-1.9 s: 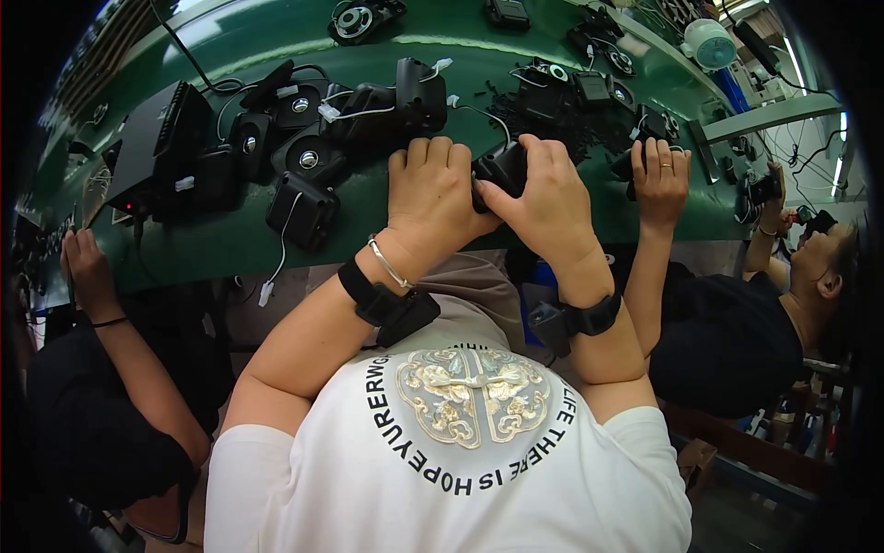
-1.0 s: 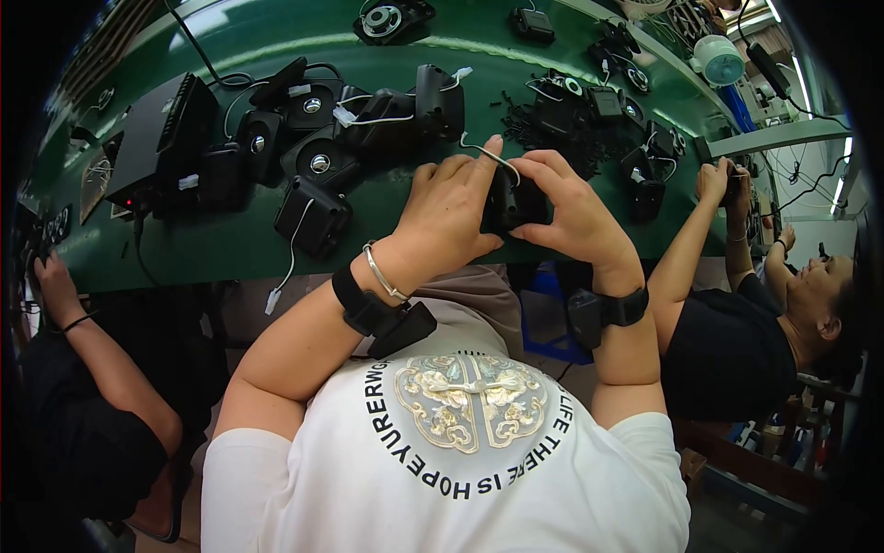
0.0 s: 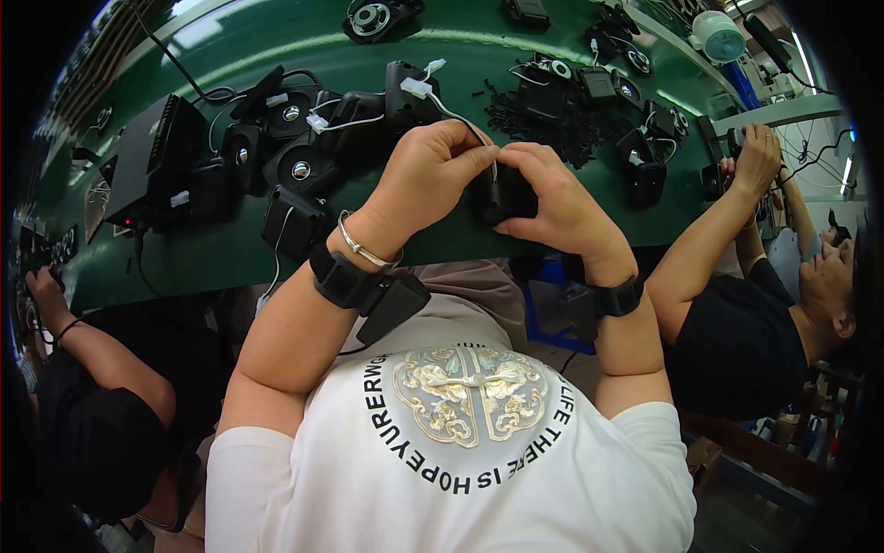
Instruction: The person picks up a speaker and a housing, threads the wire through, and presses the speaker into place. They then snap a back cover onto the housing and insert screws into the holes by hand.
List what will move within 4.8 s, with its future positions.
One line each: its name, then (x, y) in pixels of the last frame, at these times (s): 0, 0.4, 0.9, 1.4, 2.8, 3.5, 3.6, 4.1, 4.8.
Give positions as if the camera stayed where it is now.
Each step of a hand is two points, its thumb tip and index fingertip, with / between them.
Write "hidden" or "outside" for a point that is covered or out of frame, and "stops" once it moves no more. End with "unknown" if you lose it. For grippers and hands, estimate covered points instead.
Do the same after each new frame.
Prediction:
black speaker housing with white wire: (507, 194) (503, 192) (476, 227) (471, 236) (412, 211) (456, 238) (459, 238) (463, 237) (464, 231)
left hand: (490, 160)/(489, 158) (466, 181)/(466, 174) (471, 251)/(486, 209) (458, 271)/(485, 217) (399, 244)/(422, 191) (442, 277)/(471, 220) (446, 276)/(477, 219) (446, 275)/(475, 224) (452, 269)/(480, 218)
right hand: (508, 226)/(496, 154) (508, 230)/(493, 160) (470, 254)/(496, 179) (545, 161)/(546, 148) (487, 234)/(486, 228) (481, 208)/(485, 204) (487, 208)/(489, 202) (527, 152)/(531, 141) (500, 262)/(504, 252)

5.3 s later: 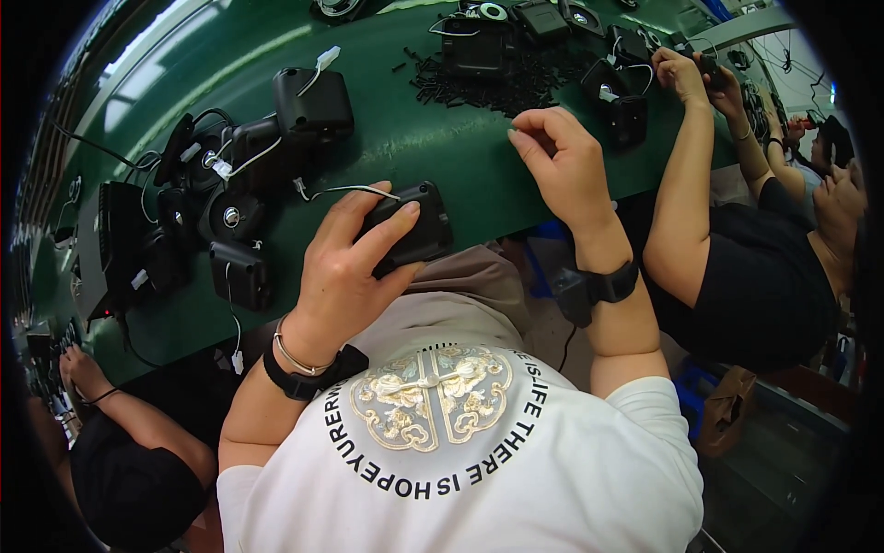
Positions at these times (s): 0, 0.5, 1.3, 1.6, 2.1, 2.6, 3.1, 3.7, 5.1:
black speaker housing with white wire: (409, 227) (408, 198) (408, 196) (407, 196) (414, 191) (408, 199) (404, 204) (405, 202) outside
left hand: (405, 264)/(414, 209) (410, 239)/(410, 180) (414, 233)/(415, 179) (415, 231)/(416, 177) (418, 227)/(417, 175) (414, 241)/(412, 180) (411, 244)/(411, 191) (415, 245)/(413, 195) (288, 20)/outside
right hand: (507, 144)/(510, 132) (512, 115)/(517, 112) (529, 118)/(527, 108) (458, 193)/(458, 188) (415, 229)/(413, 224) (509, 113)/(512, 104) (390, 184)/(386, 176) (391, 176)/(382, 165) outside

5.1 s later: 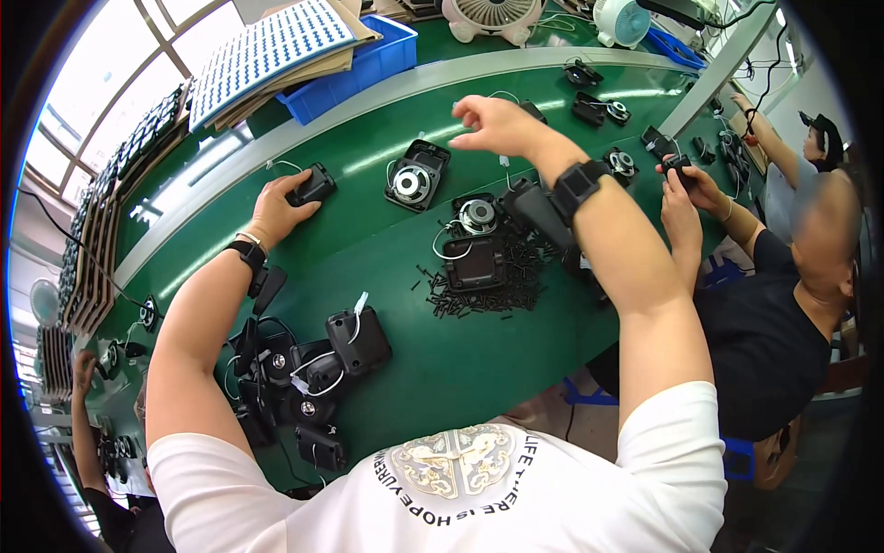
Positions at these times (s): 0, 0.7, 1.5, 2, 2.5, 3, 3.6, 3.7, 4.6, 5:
black speaker housing with white wire: (312, 185) (315, 186) (340, 208) stops
black speaker housing with white wire: (427, 158) (396, 156) (462, 374) (451, 385) (463, 366) (467, 354) (471, 370) (484, 379) (457, 387) (459, 382)
speaker in black square panel: (412, 184) (398, 183) (466, 435) (387, 380) (433, 415) (448, 378) (452, 392) (452, 392) (442, 382) hidden
left hand: (312, 207)/(306, 171) (310, 176)/(307, 155) (450, 438)/(478, 419) (379, 381)/(381, 359) (425, 413)/(425, 396) (445, 407)/(455, 399) (448, 361)/(445, 352) (452, 364)/(449, 354) (421, 350)/(421, 332) (450, 375)/(446, 335)
right hand: (451, 143)/(461, 119) (389, 198)/(408, 179) (455, 372)/(433, 348) (454, 363)/(454, 342) (465, 354)/(466, 330) (488, 353)/(491, 358) (480, 386)/(484, 354) (476, 395)/(457, 337) (455, 389)/(450, 341) (459, 388)/(457, 342)

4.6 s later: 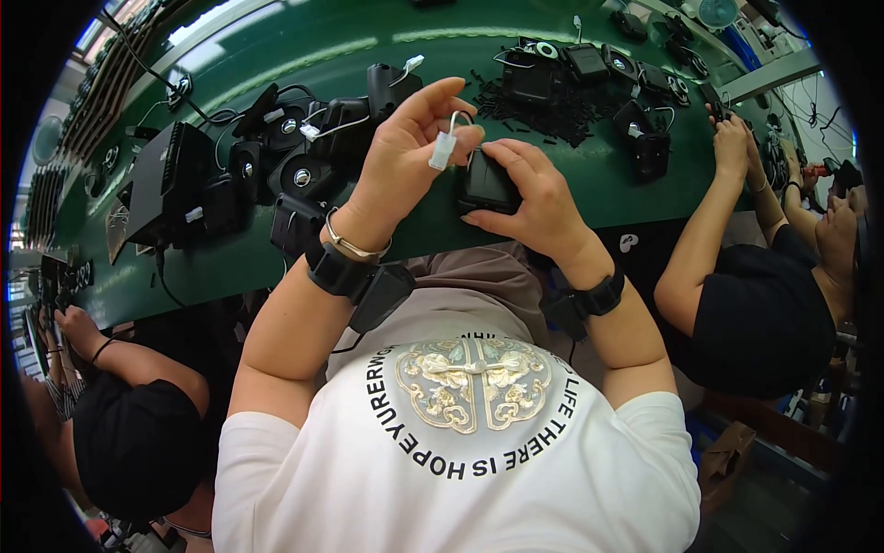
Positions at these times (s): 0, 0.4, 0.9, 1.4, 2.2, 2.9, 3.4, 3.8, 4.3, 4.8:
black speaker housing with white wire: (490, 184) (490, 191) (492, 194) (464, 199) (465, 213) (470, 215) (469, 212) (468, 214) stops
left hand: (469, 117)/(472, 106) (480, 181)/(487, 139) (460, 223)/(488, 133) (465, 235)/(479, 188) (455, 254)/(481, 211) stops
right hand: (474, 212)/(489, 147) (479, 213)/(496, 150) (487, 224)/(491, 158) (461, 230)/(490, 163) (519, 173)/(520, 168) (518, 137)/(518, 126) (520, 224)/(518, 215) (511, 234)/(508, 225) (522, 130)/(521, 121) (460, 181)/(455, 178)

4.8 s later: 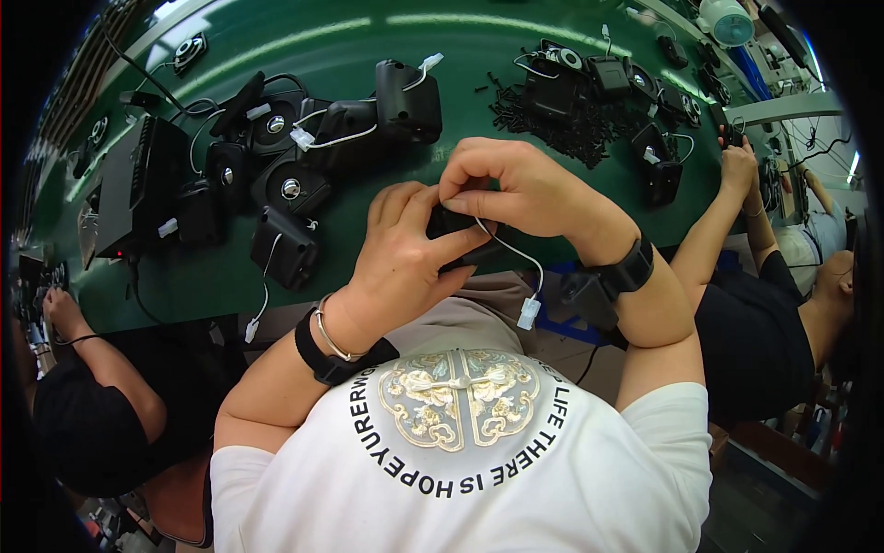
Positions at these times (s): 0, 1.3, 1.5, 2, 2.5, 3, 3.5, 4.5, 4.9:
black speaker housing with white wire: (463, 232) (471, 228) (466, 228) (460, 226) (465, 230) outside outside outside outside
black speaker housing with white wire: (552, 91) (552, 91) (552, 91) (552, 91) (552, 91) (552, 91) (552, 91) (552, 91) (544, 66)
left hand: (456, 269)/(484, 235) (459, 262)/(491, 228) (456, 260)/(487, 223) (462, 257)/(485, 226) (462, 254)/(486, 222) outside outside (525, 74)/(532, 66) (538, 53)/(538, 50)
right hand: (460, 196)/(456, 192) (514, 135)/(507, 115) (500, 249)/(498, 234) (469, 260)/(472, 252) (510, 221)/(525, 206) (581, 118)/(591, 111) (604, 121)/(612, 115) (553, 89)/(532, 49) (535, 75)/(532, 27)

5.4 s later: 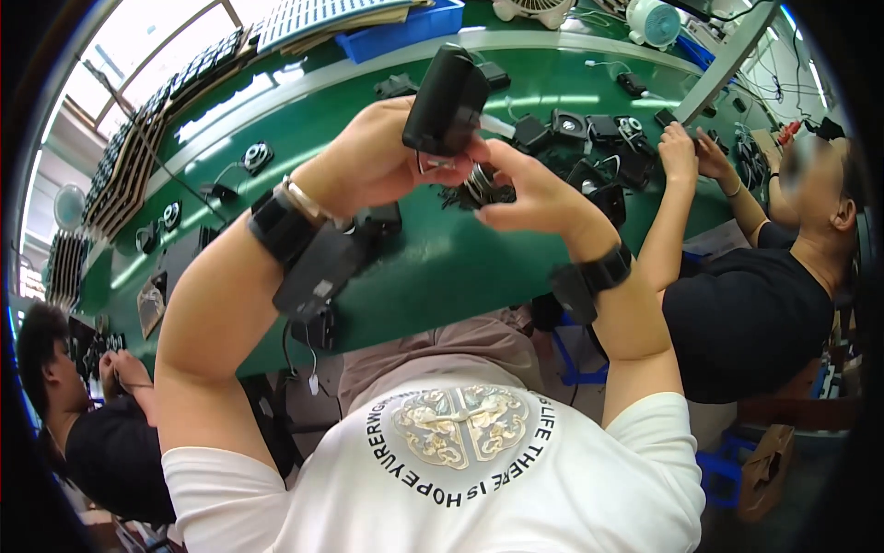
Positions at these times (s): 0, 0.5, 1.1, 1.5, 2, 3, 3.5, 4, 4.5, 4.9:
black speaker housing with white wire: (446, 101) (399, 281) (445, 248) (418, 284) (418, 291) (436, 285) (429, 287) (439, 289) (433, 277) (439, 287)
speaker in black square panel: (479, 184) (445, 300) (423, 285) (418, 291) (412, 299) hidden hidden hidden hidden hidden
left hand: (451, 109)/(475, 121) (404, 270)/(438, 277) (398, 259)/(388, 232) (406, 253)/(400, 237) (391, 236)/(395, 226) (440, 314)/(429, 229) (437, 311)/(427, 231) (444, 303)/(445, 243) (455, 297)/(455, 267) (436, 314)/(443, 272)
right hand: (482, 216)/(457, 149) (460, 301)/(433, 255) (454, 241)/(444, 210) (442, 273)/(434, 219) (439, 302)/(424, 230) (461, 305)/(443, 243) (459, 309)/(434, 253) (476, 303)/(444, 248) (453, 283)/(457, 235) (460, 308)/(433, 248)

